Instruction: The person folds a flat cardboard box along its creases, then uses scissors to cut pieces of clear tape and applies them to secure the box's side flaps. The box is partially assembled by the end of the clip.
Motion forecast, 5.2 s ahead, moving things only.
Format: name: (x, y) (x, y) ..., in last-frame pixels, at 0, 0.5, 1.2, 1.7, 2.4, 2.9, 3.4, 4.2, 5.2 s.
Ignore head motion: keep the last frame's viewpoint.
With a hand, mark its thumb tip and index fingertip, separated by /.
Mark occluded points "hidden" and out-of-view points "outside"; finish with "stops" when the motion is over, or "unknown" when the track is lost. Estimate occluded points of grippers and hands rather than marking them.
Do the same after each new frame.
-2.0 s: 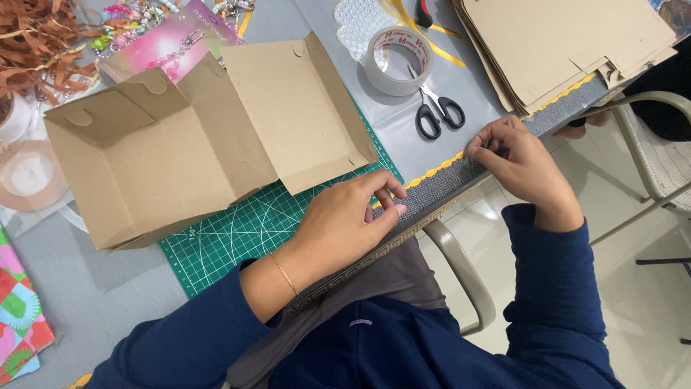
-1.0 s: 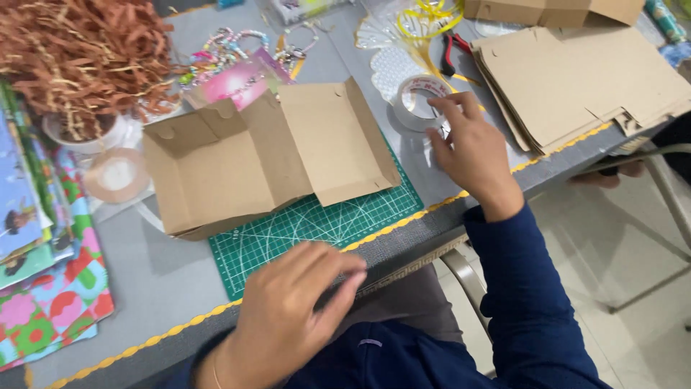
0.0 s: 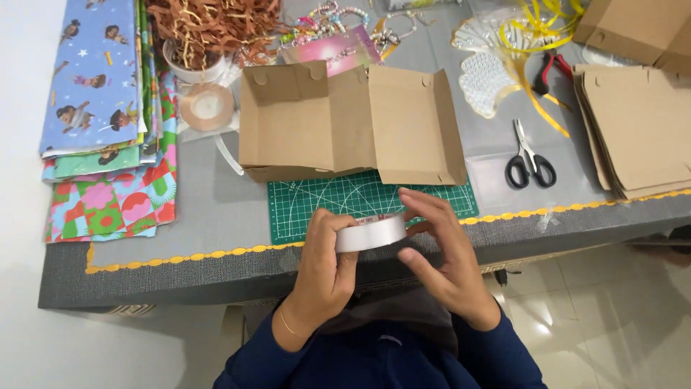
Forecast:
roll of clear tape: (370, 232) (373, 232) (366, 232) (369, 237) (372, 238) (374, 237) (371, 238) (372, 240) (367, 261)
left hand: (356, 240)/(359, 229) (361, 230)/(370, 226) (362, 242)/(364, 226) (363, 246)/(365, 230) (366, 248)/(369, 231) (367, 254)/(362, 232) (363, 249)/(360, 229) (367, 249)/(370, 230) (363, 250)/(372, 235)
right hand: (404, 247)/(403, 201) (388, 248)/(398, 219) (393, 238)/(393, 230) (395, 246)/(400, 239) (398, 247)/(404, 240) (406, 244)/(406, 243) (420, 236)/(418, 236) (411, 241)/(406, 242) (399, 256)/(391, 266)

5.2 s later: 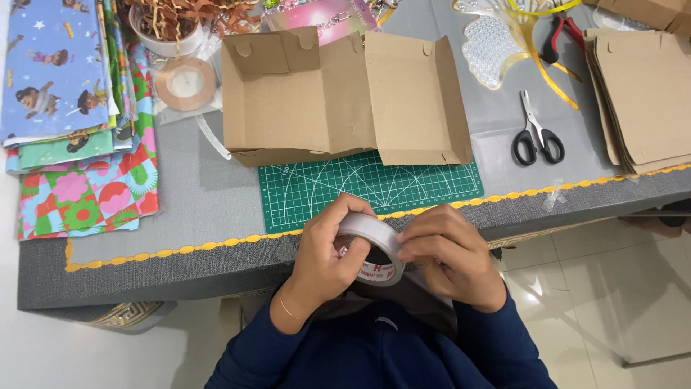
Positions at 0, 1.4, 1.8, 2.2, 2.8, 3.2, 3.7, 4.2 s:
roll of clear tape: (369, 250) (390, 250) (380, 257) (374, 251) (382, 245) stops
black-handled scissors: (534, 132) (534, 132) (530, 131) (530, 128) (474, 236) (448, 239) (444, 233) (465, 209)
left hand: (364, 237)/(374, 221) (398, 244)/(400, 233) (382, 235)/(383, 235) (372, 228)/(375, 227) (390, 243)/(389, 216) (399, 259)/(390, 224) (401, 262)/(392, 225) (400, 264)/(372, 202)
right hand: (403, 243)/(395, 254) (462, 222)/(455, 223) (517, 145)/(541, 144) (535, 145)/(543, 144) (482, 251)/(477, 209) (458, 258)/(442, 216) (456, 253)/(439, 217) (473, 231)/(474, 181)

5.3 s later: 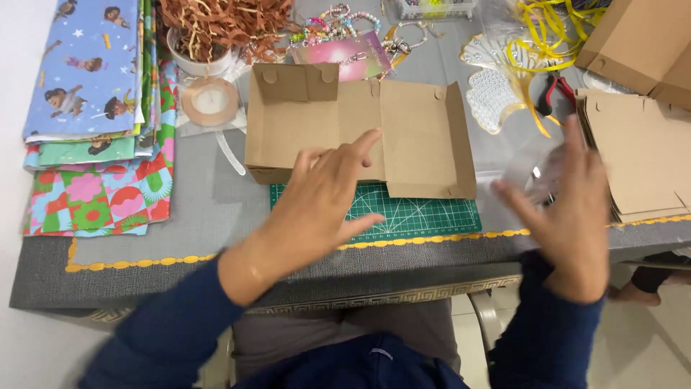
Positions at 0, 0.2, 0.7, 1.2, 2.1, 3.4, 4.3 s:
roll of clear tape: (537, 176) (548, 153) (539, 142) stops
left hand: (384, 223)/(378, 137) (373, 195)/(396, 129) (363, 153)/(384, 108) (369, 160)/(372, 100) (350, 161)/(355, 178) stops
right hand: (497, 191)/(568, 124) (518, 165)/(575, 119) (409, 103)/(401, 97) (403, 121)/(416, 111) (388, 174)/(381, 144) (397, 174)/(388, 144) (392, 176)/(382, 155)

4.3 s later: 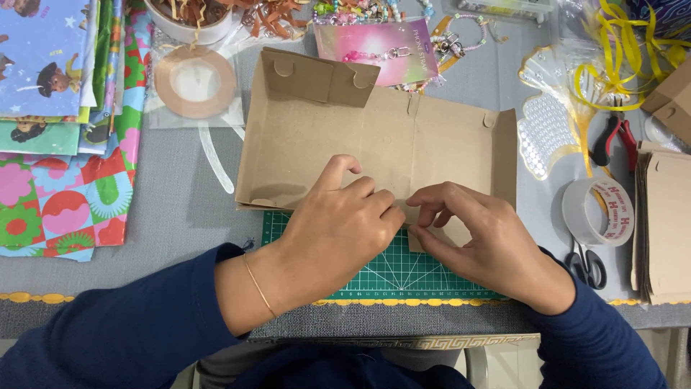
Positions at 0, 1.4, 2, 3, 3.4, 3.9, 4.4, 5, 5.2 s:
left hand: (370, 202)/(376, 224) (393, 206)/(395, 223) (378, 210)/(385, 233) (396, 225)/(391, 230) (387, 213)/(392, 232) (391, 214)/(398, 229) (402, 213)/(406, 230) (398, 209)/(399, 229) (395, 209)/(399, 229)
right hand: (420, 231)/(413, 204) (422, 233)/(419, 213) (425, 249)/(436, 218) (418, 236)/(435, 220) (417, 237)/(435, 222) (418, 237)/(435, 220) (419, 236)/(432, 213) (422, 234)/(434, 228) (422, 231)/(428, 222)

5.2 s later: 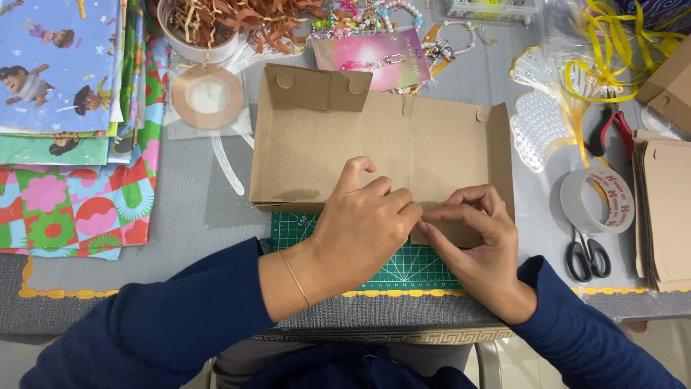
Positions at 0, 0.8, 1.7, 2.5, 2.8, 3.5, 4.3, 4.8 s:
roll of clear tape: (597, 200) (597, 200) (597, 200) (600, 241) (481, 372) (418, 342) (430, 326) (435, 324)
partly folded brown cardboard box: (381, 155) (382, 155) (381, 156) (390, 167) stops
left hand: (395, 202)/(400, 221) (381, 203)/(384, 226) (380, 209)/(386, 224) (448, 362)/(452, 346) outside/(457, 339) outside/(436, 374) (419, 362)/(435, 327) (455, 370)/(459, 352)
right hand: (423, 223)/(428, 214) (416, 226)/(420, 218) (402, 239)/(412, 200) (631, 279)/(623, 267) (537, 383)/(505, 370) (455, 379)/(476, 369) (476, 350)/(468, 353) (484, 374)/(457, 352)

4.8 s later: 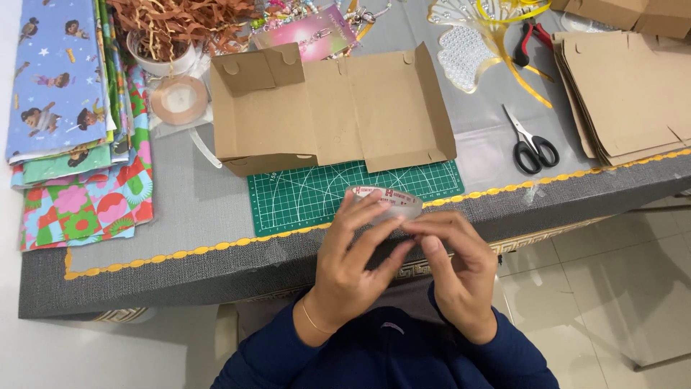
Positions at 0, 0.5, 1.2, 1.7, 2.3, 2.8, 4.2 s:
roll of clear tape: (383, 211) (366, 246) (352, 250) (353, 255) (356, 256) (357, 257) (390, 234)
black-handled scissors: (528, 144) (528, 144) (463, 238) (426, 245) (421, 244) (424, 243) (519, 192)
left hand: (408, 243)/(400, 220) (363, 223)/(362, 227) (361, 236)/(362, 221) (367, 241)/(366, 228) (373, 243)/(371, 228) (373, 243)/(372, 228) (399, 257)/(390, 215)
right hand: (425, 234)/(406, 228) (539, 158)/(545, 151) (472, 247)/(457, 215) (440, 266)/(422, 231) (431, 262)/(417, 230) (434, 259)/(419, 231) (517, 213)/(531, 173)

